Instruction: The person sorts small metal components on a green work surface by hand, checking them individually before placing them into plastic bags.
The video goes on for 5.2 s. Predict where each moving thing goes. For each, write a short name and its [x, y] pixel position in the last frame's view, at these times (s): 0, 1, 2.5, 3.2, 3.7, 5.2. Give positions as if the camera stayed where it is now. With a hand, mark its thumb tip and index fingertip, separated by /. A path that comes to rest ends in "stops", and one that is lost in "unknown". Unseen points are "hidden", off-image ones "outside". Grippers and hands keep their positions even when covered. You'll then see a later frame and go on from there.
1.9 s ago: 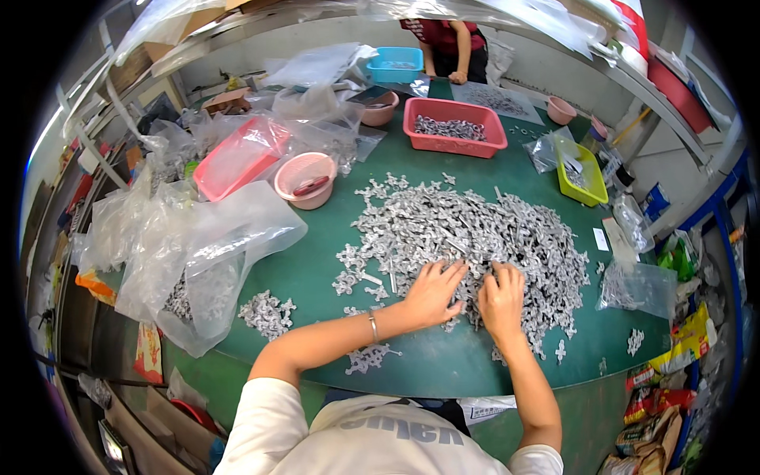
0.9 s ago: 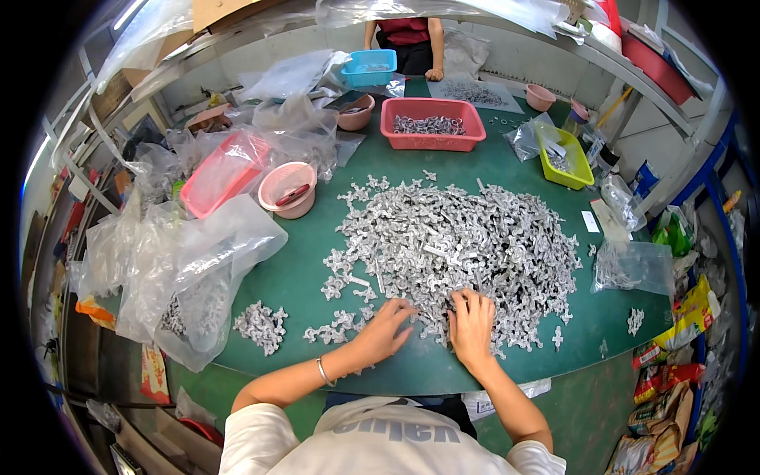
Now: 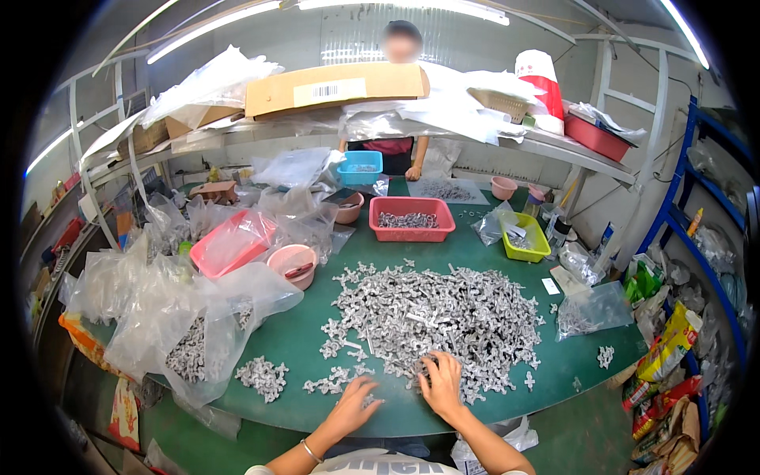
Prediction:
left hand: [381, 403]/[379, 386] [396, 417]/[396, 398] [396, 394]/[403, 392] [398, 402]/[402, 386] [389, 398]/[394, 384] [395, 404]/[398, 393]
right hand: [420, 378]/[424, 363] [432, 373]/[435, 374] [423, 399]/[422, 399] [420, 406]/[423, 397] [415, 409]/[419, 395] [416, 406]/[416, 390]

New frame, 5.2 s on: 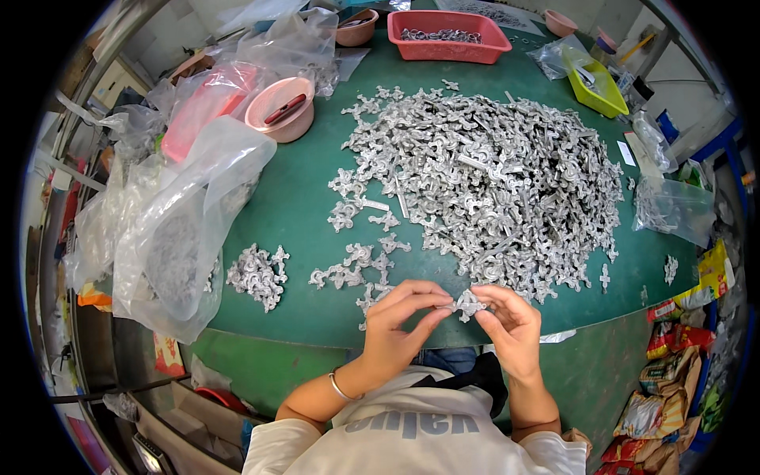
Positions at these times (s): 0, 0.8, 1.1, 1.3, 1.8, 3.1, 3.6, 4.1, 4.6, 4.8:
small grey metal casting: [468, 305] [468, 313] [471, 314] [473, 314] [443, 320] [424, 305] [428, 308] [437, 314] [446, 317] [450, 318]
small grey metal casting: hidden hidden hidden hidden hidden [479, 298] [483, 307] [492, 323] [494, 334] [494, 335]
left hand: [443, 313]/[448, 297] [441, 306]/[451, 306] [442, 306]/[454, 304] [444, 306]/[458, 298] [447, 305]/[460, 312] [456, 305]/[461, 290] [462, 311]/[467, 296] [467, 318]/[480, 309] [469, 319]/[489, 309] [471, 319]/[492, 309]
right hand: [474, 315]/[475, 290] [486, 310]/[477, 308] [491, 313]/[484, 310] [493, 314]/[485, 311] [541, 245]/[543, 231] [493, 311]/[493, 289] [495, 321]/[499, 303] [495, 344]/[511, 322] [484, 362]/[508, 341] [484, 363]/[508, 342]

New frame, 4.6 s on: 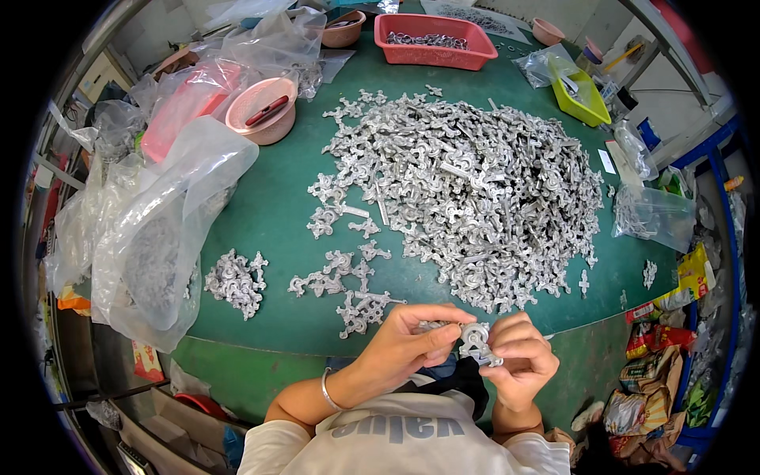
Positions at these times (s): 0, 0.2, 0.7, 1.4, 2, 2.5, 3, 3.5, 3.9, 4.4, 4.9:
small grey metal casting: [430, 327] [433, 327] [254, 299] [318, 311] [392, 328] [392, 332] [239, 311] [370, 324] [384, 327] [384, 333] [245, 304]
small grey metal casting: [477, 343] [478, 344] [289, 277] hidden hidden hidden hidden hidden hidden hidden hidden
small grey metal casting: hidden hidden hidden [490, 267] [444, 319] [448, 324] [245, 289] hidden hidden hidden hidden
small grey metal casting: hidden hidden hidden hidden hidden hidden hidden [444, 306] [431, 320] [433, 328] [271, 281]
left hand: [453, 329]/[472, 318] [455, 328]/[475, 318] [276, 283]/[278, 274] [344, 296]/[345, 280] [428, 331]/[430, 311] [428, 335]/[429, 317] [254, 294]/[246, 285] [400, 321]/[399, 294] [416, 326]/[420, 314] [415, 332]/[423, 325] [266, 286]/[265, 283]
right hand: [468, 370]/[492, 350] [468, 372]/[492, 351] [497, 276]/[503, 260] [510, 259]/[508, 261] [468, 318]/[473, 306] [464, 329]/[469, 315] [483, 256]/[487, 248] [463, 303]/[459, 296] [446, 334]/[450, 325] [451, 341]/[456, 331] [479, 262]/[485, 248]

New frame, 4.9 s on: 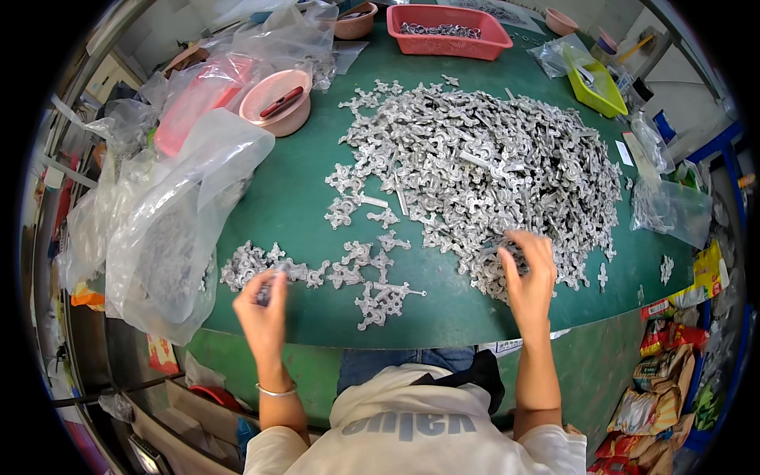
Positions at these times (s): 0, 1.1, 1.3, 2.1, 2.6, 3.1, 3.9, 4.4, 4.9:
small grey metal casting: [262, 296] [394, 317] [398, 318] [400, 323] [250, 294] [363, 313] [394, 321] [260, 297] hidden
small grey metal casting: hidden [453, 304] [456, 308] [460, 314] [259, 268] hidden hidden hidden hidden
small grey metal casting: hidden hidden hidden hidden hidden [458, 275] [443, 308] [279, 269] hidden
left hand: [284, 277]/[283, 274] [430, 310]/[434, 301] [428, 307]/[439, 311] [428, 314]/[439, 315] [258, 277]/[254, 270] [386, 300]/[384, 277] [427, 317]/[428, 294] [274, 275]/[274, 274] [333, 294]/[333, 282]
right hand: [500, 253]/[506, 239] [467, 307]/[465, 295] [471, 305]/[468, 295] [473, 306]/[468, 299] [493, 230]/[495, 218] [482, 277]/[483, 273] [463, 314]/[462, 301] [397, 305]/[394, 287] [392, 299]/[390, 279]

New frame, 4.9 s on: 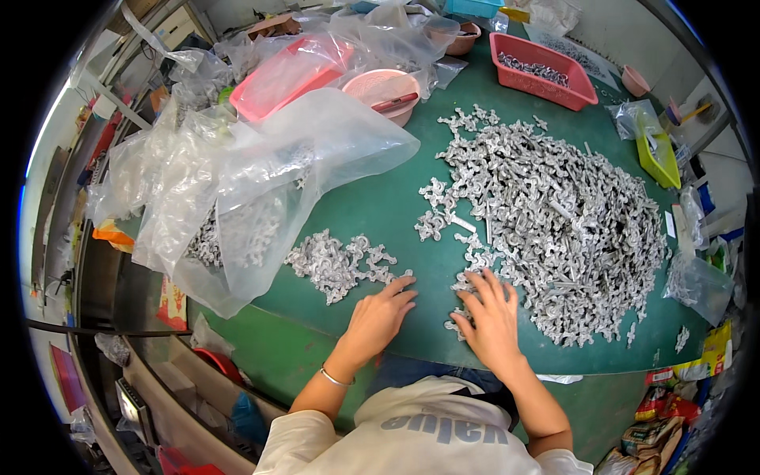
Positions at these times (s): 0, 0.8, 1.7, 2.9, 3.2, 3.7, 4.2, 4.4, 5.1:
small grey metal casting: hidden hidden [424, 333] [362, 309] [365, 317] [393, 316] [406, 322] [407, 322] [415, 319]
loose cluster of metal castings: [474, 285] [474, 269] [474, 269] hidden hidden hidden hidden hidden hidden
small grey metal casting: hidden [494, 265] [466, 320] [360, 272] hidden hidden hidden hidden hidden
small grey metal casting: [380, 273] [380, 273] [380, 273] [380, 273] [389, 272] [425, 288] [449, 306] [450, 306] [454, 310]
left hand: [405, 300]/[408, 289] [445, 328]/[447, 302] [452, 329]/[455, 313] [371, 296]/[368, 276] [383, 305]/[378, 284] [419, 310]/[418, 283] [437, 320]/[441, 297] [437, 319]/[442, 299] [443, 319]/[449, 304]
right hand: [458, 318]/[461, 298] [494, 274]/[497, 269] [476, 326]/[476, 309] [436, 297]/[435, 280] [416, 278]/[413, 264] [451, 305]/[450, 293] [471, 331]/[467, 312] [476, 331]/[470, 312] [475, 326]/[476, 311]

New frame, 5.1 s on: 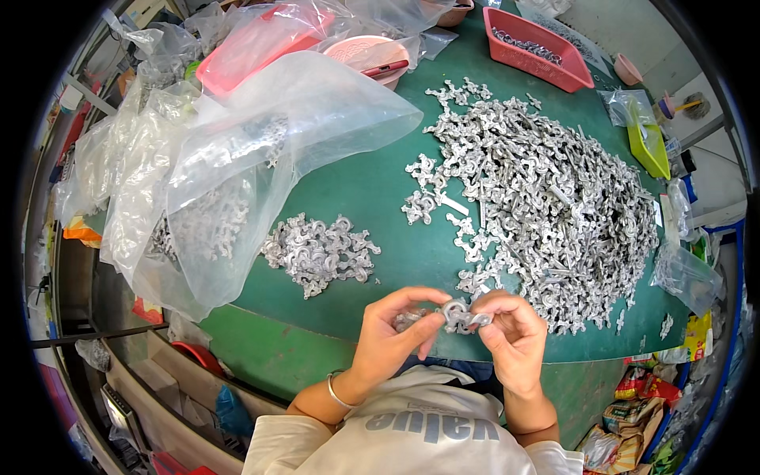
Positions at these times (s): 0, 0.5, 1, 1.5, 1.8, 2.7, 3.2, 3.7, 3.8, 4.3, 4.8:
small grey metal casting: [408, 318] [410, 324] [412, 328] [408, 326] [366, 307] [433, 321] [433, 329] [441, 332] [442, 331] [444, 332] [402, 311]
small grey metal casting: [461, 316] [464, 316] [465, 318] [463, 317] [416, 273] hidden hidden hidden hidden hidden hidden
small grey metal casting: hidden hidden hidden hidden hidden [486, 307] [492, 322] [491, 331] [491, 331] [493, 337] [452, 305]
left hand: [440, 318]/[446, 300] [439, 319]/[448, 326] [442, 321]/[443, 334] [436, 318]/[442, 332] [390, 285]/[398, 291] [462, 325]/[466, 292] [470, 330]/[474, 312] [473, 326]/[473, 334] [472, 324]/[473, 334] [473, 324]/[476, 336] [429, 294]/[429, 301]
right hand: [477, 326]/[478, 309] [493, 313]/[486, 311] [493, 313]/[485, 312] [491, 311]/[483, 312] [506, 298]/[504, 283] [496, 310]/[500, 296] [501, 328]/[516, 305] [513, 327]/[504, 333] [515, 327]/[504, 333] [518, 338]/[510, 340] [508, 324]/[507, 319]

